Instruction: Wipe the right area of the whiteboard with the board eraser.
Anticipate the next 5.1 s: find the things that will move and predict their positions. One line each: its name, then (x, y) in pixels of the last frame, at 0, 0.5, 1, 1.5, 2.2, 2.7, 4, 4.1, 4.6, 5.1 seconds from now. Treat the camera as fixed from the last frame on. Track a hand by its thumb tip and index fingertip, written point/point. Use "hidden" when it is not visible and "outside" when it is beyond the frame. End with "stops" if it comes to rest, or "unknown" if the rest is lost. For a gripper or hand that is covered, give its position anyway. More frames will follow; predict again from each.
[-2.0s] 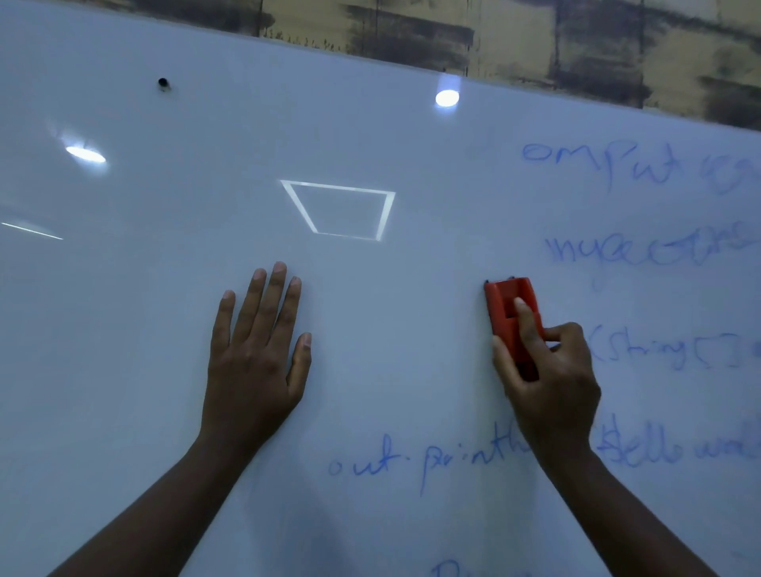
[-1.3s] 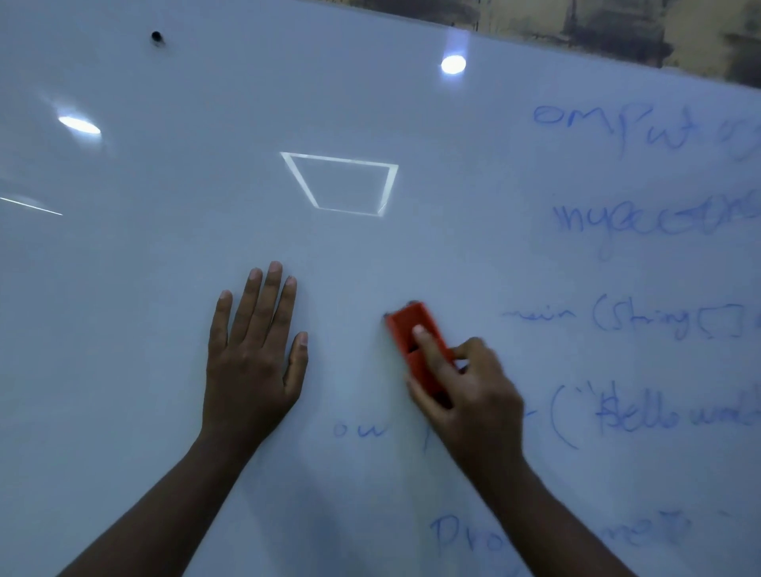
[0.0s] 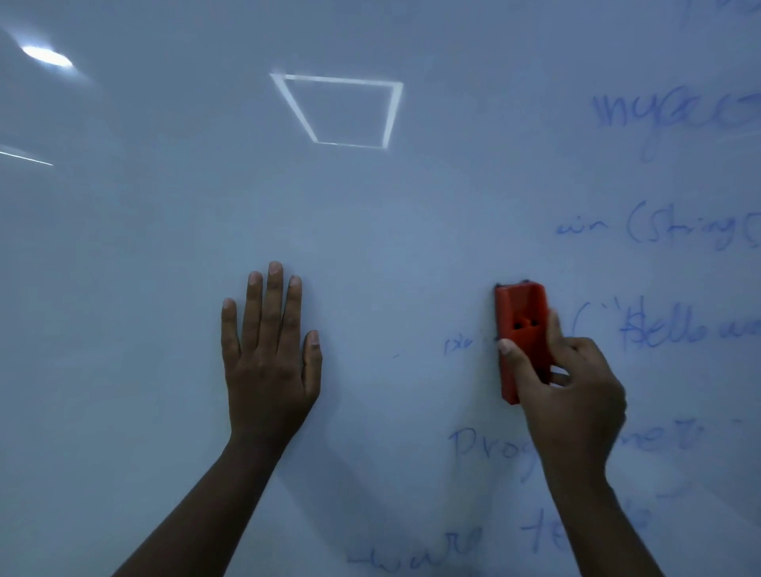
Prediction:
red board eraser: (524, 337) (381, 408) (545, 367) (386, 442) (452, 468) (531, 482) (418, 564) outside (462, 569) (426, 576)
left hand: (303, 331)/(281, 281) (312, 362)/(285, 313) (315, 384)/(290, 337) (320, 405)/(295, 359) (321, 426)/(296, 384) (321, 444)/(300, 401) (323, 489)/(305, 447) (323, 493)/(306, 450) (325, 514)/(308, 472) (331, 537)/(311, 494)
right hand: (510, 347)/(553, 314) (369, 434)/(401, 383) (535, 366)/(575, 348) (375, 463)/(404, 415) (431, 493)/(466, 461) (525, 484)/(555, 475) outside/(423, 564) outside outside outside/(440, 573)

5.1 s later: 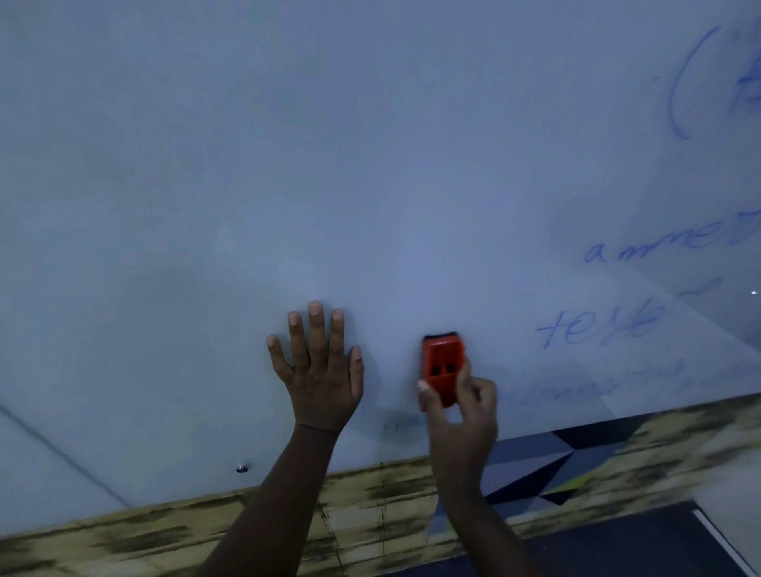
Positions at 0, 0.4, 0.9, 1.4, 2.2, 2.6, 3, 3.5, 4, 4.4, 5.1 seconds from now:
red board eraser: (444, 370) (470, 404) (365, 439) (432, 430) (505, 431) (526, 426) (536, 400) (548, 400) (552, 383) (546, 401) (582, 342)
left hand: (350, 346)/(325, 309) (355, 360)/(334, 324) (358, 371)/(337, 335) (364, 372)/(343, 336) (402, 389)/(381, 353) (474, 381)/(463, 345) (463, 397)/(458, 358) (468, 396)/(460, 357) (468, 372)/(464, 337) (473, 388)/(473, 353) (492, 303)/(490, 271)
right hand: (424, 388)/(456, 367) (474, 408)/(484, 399) (358, 438)/(353, 445) (439, 425)/(435, 432) (514, 423)/(504, 430) (529, 426)/(541, 455) (530, 403)/(537, 415) (560, 395)/(555, 414) (541, 392)/(559, 382) (545, 422)/(557, 385) (578, 358)/(604, 321)

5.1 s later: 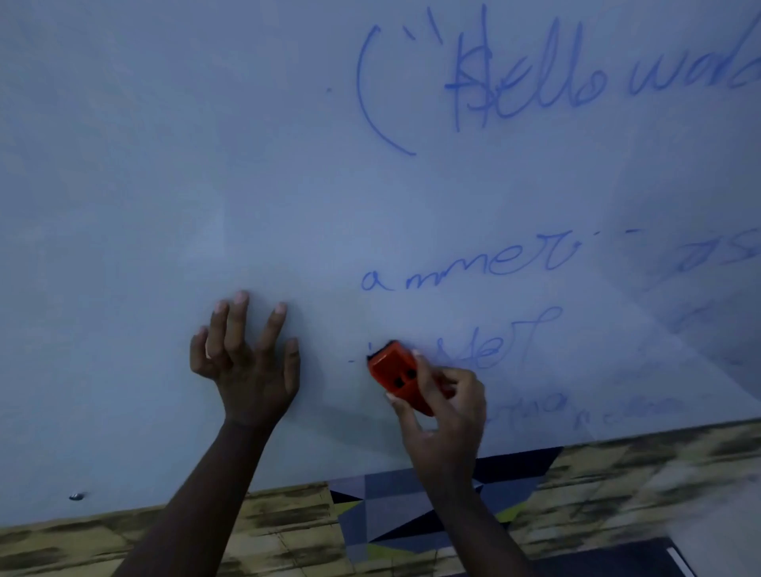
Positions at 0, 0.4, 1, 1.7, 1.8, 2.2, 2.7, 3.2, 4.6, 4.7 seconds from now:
red board eraser: (405, 376) (446, 350) (460, 350) (350, 399) (352, 378) (488, 311) (342, 332) (528, 285) (608, 95) (511, 117)
left hand: (282, 333)/(267, 299) (288, 341)/(270, 305) (287, 343)/(266, 308) (288, 344)/(268, 310) (290, 345)/(269, 310) (288, 345)/(271, 312) (253, 259)/(209, 212) (244, 239)/(190, 179) (175, 99)/(119, 8) (164, 74)/outside
right hand: (401, 393)/(430, 353) (411, 369)/(449, 339) (447, 363)/(486, 335) (340, 418)/(353, 368) (344, 394)/(362, 341) (475, 312)/(521, 281) (321, 352)/(358, 296) (533, 272)/(558, 261) (586, 69)/(635, 59) (481, 107)/(540, 75)

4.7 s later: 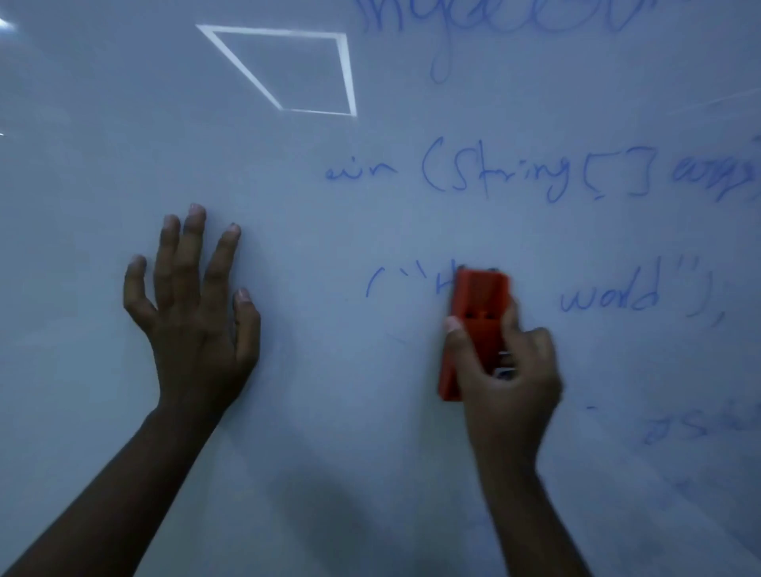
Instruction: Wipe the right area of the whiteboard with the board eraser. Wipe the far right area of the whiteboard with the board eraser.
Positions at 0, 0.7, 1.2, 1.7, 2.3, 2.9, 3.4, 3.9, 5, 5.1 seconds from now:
red board eraser: (476, 330) (497, 314) (495, 253) (350, 206) (565, 185) (394, 125) (613, 95) (324, 33) outside outside
left hand: (233, 289)/(213, 228) (236, 295)/(216, 232) (233, 213)/(199, 138) (225, 212)/(196, 138) (227, 218)/(196, 142) (271, 149)/(233, 60) (230, 58)/outside (235, 60)/outside outside outside
right hand: (453, 325)/(495, 300) (486, 303)/(532, 274) (473, 252)/(523, 219) (343, 217)/(391, 159) (544, 161)/(593, 151) (378, 128)/(439, 82) (615, 57)/(687, 35) (297, 28)/outside outside outside

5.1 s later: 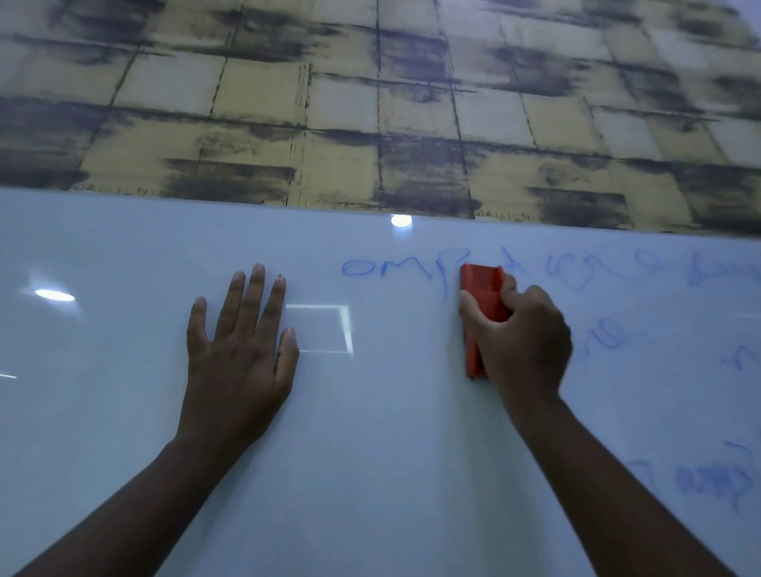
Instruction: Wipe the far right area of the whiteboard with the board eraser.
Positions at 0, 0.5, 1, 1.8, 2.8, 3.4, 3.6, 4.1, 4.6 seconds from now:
red board eraser: (483, 316) (356, 280) (540, 269) (584, 265) (532, 312) (657, 314) (611, 344) (613, 441) (713, 379)
left hand: (279, 333)/(268, 279) (281, 334)/(269, 279) (287, 335)/(270, 280) (434, 347)/(411, 295) (437, 369)/(413, 314) (441, 374)/(416, 318) (444, 384)/(417, 327) (461, 435)/(428, 378) (478, 477)/(447, 416)
right hand: (458, 294)/(494, 286) (331, 264)/(367, 227) (527, 241)/(562, 235) (583, 246)/(609, 227) (529, 317)/(538, 265) (634, 312)/(654, 272) (595, 367)/(594, 317) (614, 474)/(592, 402) (691, 395)/(703, 356)

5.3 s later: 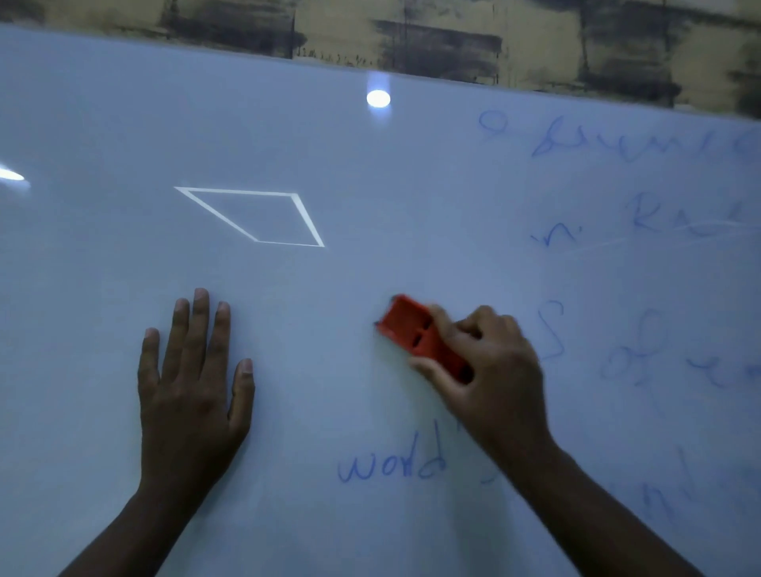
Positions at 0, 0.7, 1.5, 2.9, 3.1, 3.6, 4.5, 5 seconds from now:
red board eraser: (426, 339) (367, 411) (511, 340) (326, 534) (408, 498) (505, 509) outside outside
left hand: (236, 363)/(211, 308) (244, 391)/(217, 334) (245, 431)/(222, 374) (253, 498)/(228, 441) (248, 509)/(227, 452) (248, 529)/(228, 473) outside/(223, 522) outside/(219, 576)
right hand: (419, 357)/(436, 307) (359, 436)/(373, 377) (484, 356)/(521, 326) (322, 564)/(337, 493) (414, 523)/(435, 464) (484, 526)/(520, 489) outside outside

